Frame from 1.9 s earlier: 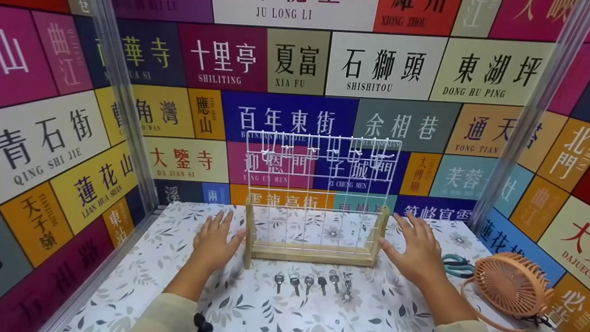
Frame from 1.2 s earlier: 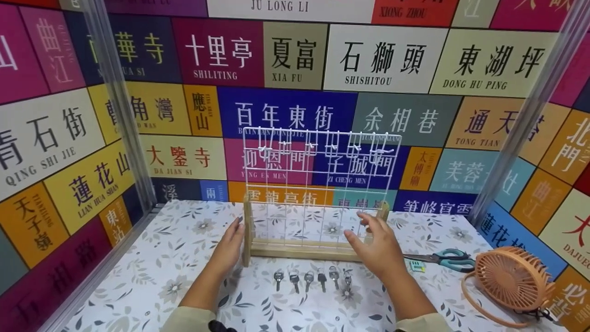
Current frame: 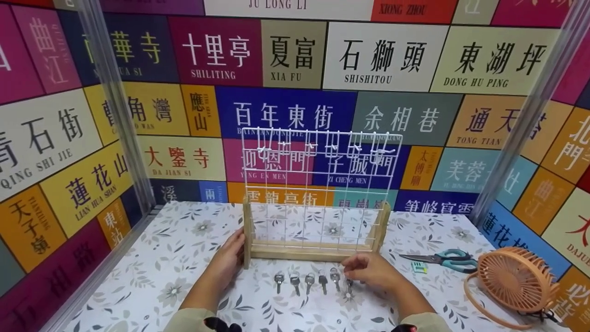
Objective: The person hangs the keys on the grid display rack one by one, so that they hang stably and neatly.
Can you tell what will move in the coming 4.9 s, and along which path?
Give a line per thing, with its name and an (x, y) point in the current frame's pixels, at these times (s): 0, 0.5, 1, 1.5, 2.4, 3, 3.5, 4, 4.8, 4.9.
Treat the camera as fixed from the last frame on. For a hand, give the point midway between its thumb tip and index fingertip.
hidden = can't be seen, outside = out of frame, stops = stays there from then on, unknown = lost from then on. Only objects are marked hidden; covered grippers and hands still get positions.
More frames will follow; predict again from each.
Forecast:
small silver key: (349, 282) (350, 284) (348, 270) (322, 242) (273, 175) (262, 158) stops
right hand: (349, 265) (351, 269) (352, 256) (327, 227) (279, 162) (269, 149) (294, 182) (334, 216) (341, 247) (339, 251)

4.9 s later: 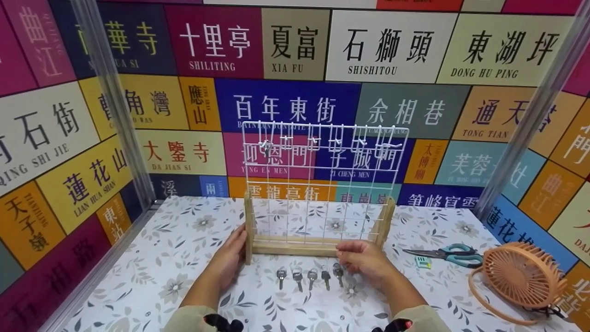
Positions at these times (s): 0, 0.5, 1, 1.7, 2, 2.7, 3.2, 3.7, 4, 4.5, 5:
silver key with ring: (338, 274) (338, 274) (339, 280) (341, 258) (339, 246) (318, 220) (298, 177) (286, 154) stops
right hand: (342, 247) (340, 258) (341, 262) (345, 244) (346, 229) (329, 202) (306, 162) (296, 139) (295, 137) (303, 150) (327, 197)

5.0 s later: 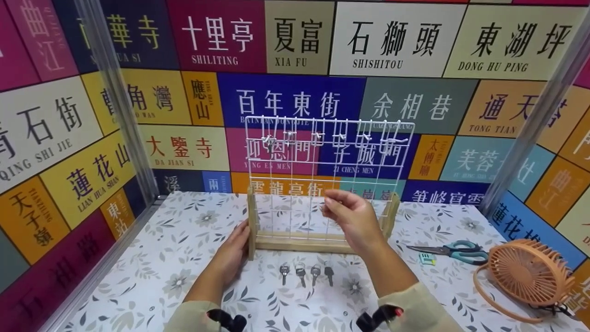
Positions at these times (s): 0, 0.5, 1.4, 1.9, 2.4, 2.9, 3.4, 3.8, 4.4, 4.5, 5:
dark metal key: (329, 274) (329, 274) (329, 274) (329, 275) (329, 275) (331, 273) (327, 241) (329, 226) (320, 187) (321, 177) (318, 153)
right hand: (331, 192) (338, 217) (332, 254) (331, 259) (332, 260) (332, 256) (336, 228) (339, 211) (331, 170) (330, 160) (329, 137)

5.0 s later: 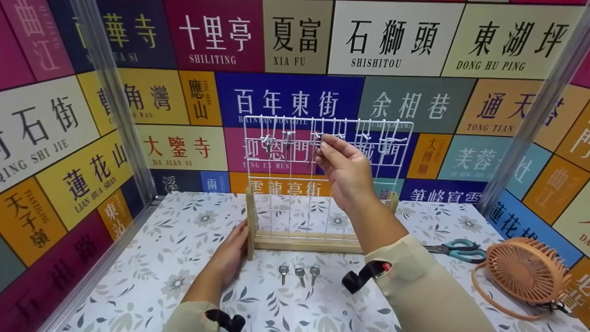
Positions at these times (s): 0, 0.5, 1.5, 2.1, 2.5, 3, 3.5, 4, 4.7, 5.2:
right hand: (328, 137) (328, 135) (325, 200) (320, 227) (321, 244) (319, 259) (318, 262) (319, 265) (321, 267) (323, 268)

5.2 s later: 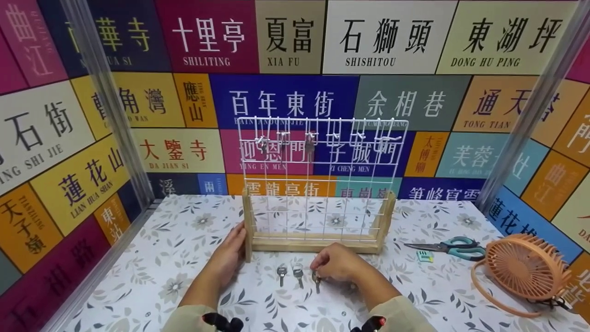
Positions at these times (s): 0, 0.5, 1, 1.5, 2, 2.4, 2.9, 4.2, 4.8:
silver key with ring: (317, 280) (319, 239) (344, 196) (341, 161) (336, 151) stops
right hand: (321, 269) (327, 224) (350, 179) (350, 144) (350, 135) (346, 143) (319, 194) (299, 259) (301, 262)

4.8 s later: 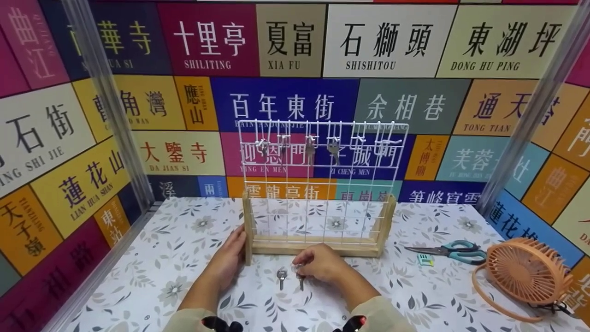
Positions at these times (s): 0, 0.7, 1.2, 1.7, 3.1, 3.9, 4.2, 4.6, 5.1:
silver key with ring: (301, 278) (315, 222) (352, 179) (360, 157) stops
silver key with ring: (281, 278) (281, 278) (281, 278) (281, 278) (281, 278) (281, 278) (281, 278) (281, 279) (288, 258)
right hand: (301, 265) (322, 204) (361, 160) (373, 141) (299, 223) (287, 255) (285, 263) (286, 269) (290, 246)

